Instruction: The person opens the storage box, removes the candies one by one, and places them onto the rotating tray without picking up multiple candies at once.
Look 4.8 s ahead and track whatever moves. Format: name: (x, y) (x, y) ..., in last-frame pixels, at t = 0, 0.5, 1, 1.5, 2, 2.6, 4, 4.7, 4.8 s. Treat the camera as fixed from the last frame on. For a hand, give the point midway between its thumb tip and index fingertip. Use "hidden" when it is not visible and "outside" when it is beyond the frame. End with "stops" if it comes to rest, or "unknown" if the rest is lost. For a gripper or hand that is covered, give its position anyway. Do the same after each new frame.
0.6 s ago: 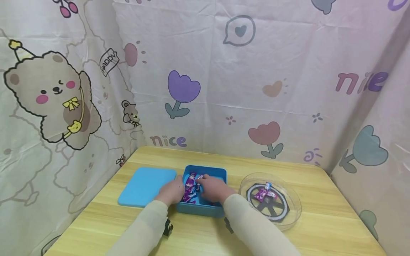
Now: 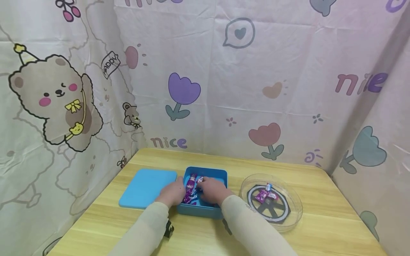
blue and white wrapped candy: (199, 188) (202, 190) (205, 190) (207, 181) (229, 175) (257, 175) hidden hidden (256, 184)
right hand: (193, 193) (197, 194) (199, 194) (200, 184) (224, 178) (254, 181) (242, 179) (216, 187) (214, 191)

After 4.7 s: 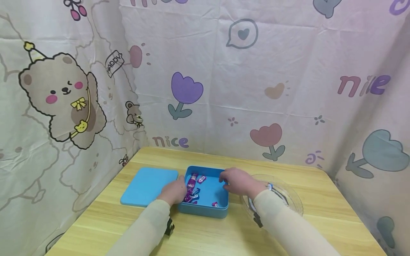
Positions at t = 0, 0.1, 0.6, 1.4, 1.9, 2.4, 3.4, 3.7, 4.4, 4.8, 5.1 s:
pink and white wrapped candy: (215, 204) (215, 204) (215, 204) (213, 199) (211, 197) (210, 196) (243, 178) (258, 177) (275, 186) (275, 189) (276, 190)
right hand: (218, 187) (215, 190) (208, 205) (207, 205) (207, 205) (206, 203) (240, 184) (255, 185) (275, 193) (274, 195) (271, 192)

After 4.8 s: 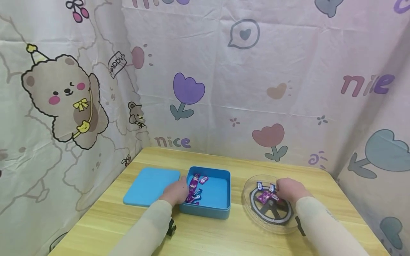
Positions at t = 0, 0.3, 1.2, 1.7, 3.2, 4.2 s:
purple wrapped candy: (191, 197) (191, 197) (191, 197) (191, 197) (191, 196) (198, 191)
right hand: (277, 196) (273, 193) (233, 185) (211, 189) (184, 199) (191, 196)

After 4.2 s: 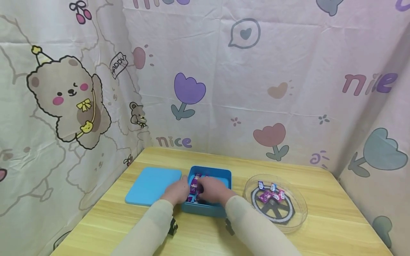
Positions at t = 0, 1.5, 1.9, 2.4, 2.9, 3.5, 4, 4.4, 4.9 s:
purple wrapped candy: (199, 190) (245, 178) (256, 181) (255, 186) (256, 189) stops
right hand: (193, 195) (240, 179) (251, 184) (251, 190) (251, 188) (234, 184) (214, 186) (202, 188) (197, 192)

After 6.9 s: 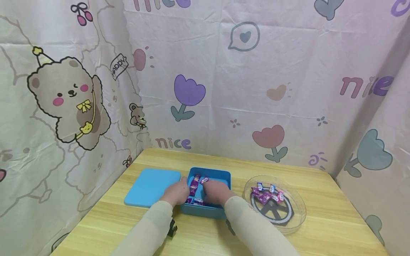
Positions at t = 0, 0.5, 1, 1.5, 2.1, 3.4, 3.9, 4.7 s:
blue and white wrapped candy: (204, 189) (210, 182) (227, 179) (247, 176) (264, 185) hidden hidden (267, 188)
right hand: (200, 199) (206, 190) (223, 182) (244, 181) (263, 188) (251, 182) (232, 181) (199, 189)

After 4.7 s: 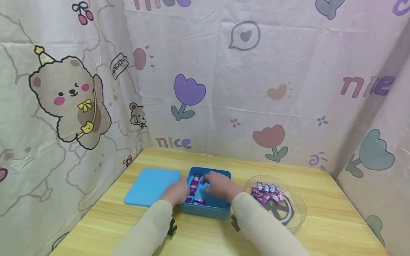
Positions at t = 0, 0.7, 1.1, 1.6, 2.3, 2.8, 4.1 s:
purple wrapped candy: (193, 189) (193, 188) (193, 189) (196, 190) (202, 189) (210, 187) (240, 181)
right hand: (199, 188) (188, 192) (187, 192) (191, 193) (197, 196) (204, 191) (235, 184)

